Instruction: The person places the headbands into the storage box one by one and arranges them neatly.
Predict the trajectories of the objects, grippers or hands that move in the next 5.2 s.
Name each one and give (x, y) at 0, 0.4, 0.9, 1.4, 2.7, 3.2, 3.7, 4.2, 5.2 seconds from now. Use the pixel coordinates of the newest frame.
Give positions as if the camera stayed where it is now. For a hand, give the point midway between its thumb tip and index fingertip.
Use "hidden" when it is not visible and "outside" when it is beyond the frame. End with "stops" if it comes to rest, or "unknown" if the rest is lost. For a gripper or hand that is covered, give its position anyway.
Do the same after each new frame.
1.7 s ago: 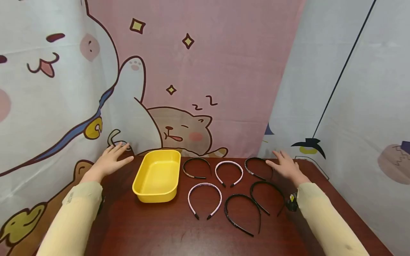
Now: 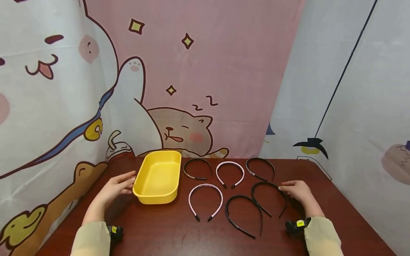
black headband: (264, 183) (264, 183) (264, 183) (264, 183) (266, 180) (267, 176) (266, 172) (264, 168) (260, 164)
right hand: (287, 187) (286, 187) (285, 188) (284, 189) (286, 186) (286, 183) (287, 180) (283, 175) (277, 173)

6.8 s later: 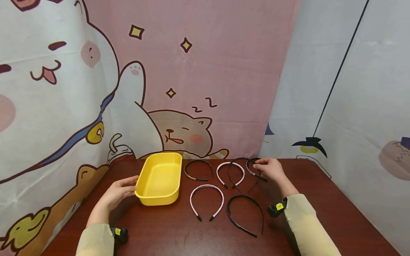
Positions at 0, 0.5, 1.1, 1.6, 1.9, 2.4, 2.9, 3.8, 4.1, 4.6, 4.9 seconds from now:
black headband: (242, 159) (235, 157) (229, 156) (222, 153) (218, 152) (212, 149) (204, 147) (190, 142) (184, 141) (176, 144) (174, 146)
right hand: (259, 164) (252, 163) (245, 161) (238, 159) (234, 157) (228, 155) (219, 153) (205, 147) (200, 146) (191, 148) (189, 151)

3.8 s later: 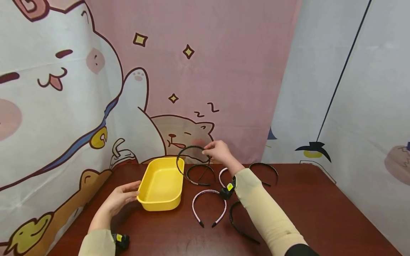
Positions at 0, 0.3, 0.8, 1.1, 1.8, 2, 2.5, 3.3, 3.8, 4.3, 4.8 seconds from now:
black headband: (192, 146) (186, 145) (179, 148) (176, 150) (170, 155) (169, 156) (167, 157) (165, 162) (166, 164) stops
right hand: (207, 152) (202, 150) (194, 152) (191, 155) (185, 159) (183, 160) (181, 163) (180, 168) (180, 170) stops

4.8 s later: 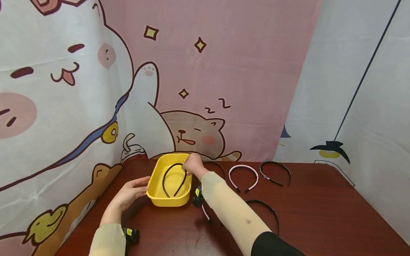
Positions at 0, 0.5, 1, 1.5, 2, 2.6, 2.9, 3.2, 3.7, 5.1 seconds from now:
black headband: (177, 164) (175, 173) stops
black headband: (254, 201) (254, 201) (254, 201) (254, 201) (254, 201) (254, 201) (254, 201) (254, 201) (268, 201) (267, 199)
right hand: (188, 168) (187, 168) (188, 162) (203, 159) (233, 169) (263, 186) (269, 193) (268, 196) (268, 200) (268, 200)

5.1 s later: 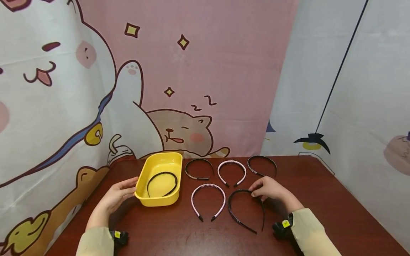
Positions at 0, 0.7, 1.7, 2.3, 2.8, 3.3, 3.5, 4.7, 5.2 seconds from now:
black headband: (243, 191) (246, 184) (244, 179) (241, 176) (234, 174) (231, 168) (229, 167) (214, 154) (204, 151)
right hand: (255, 193) (258, 189) (259, 183) (256, 179) (250, 177) (245, 171) (243, 169) (229, 156) (223, 153)

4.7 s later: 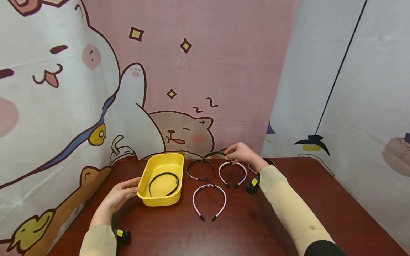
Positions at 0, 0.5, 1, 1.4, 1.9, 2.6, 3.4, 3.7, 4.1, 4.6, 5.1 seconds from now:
black headband: (216, 152) (209, 149) (203, 148) (199, 147) (193, 146) (185, 145) (176, 149) (173, 149) (170, 151) (168, 153) (164, 156)
right hand: (230, 157) (224, 154) (219, 154) (214, 152) (208, 151) (200, 150) (192, 153) (189, 154) (186, 155) (184, 158) (179, 162)

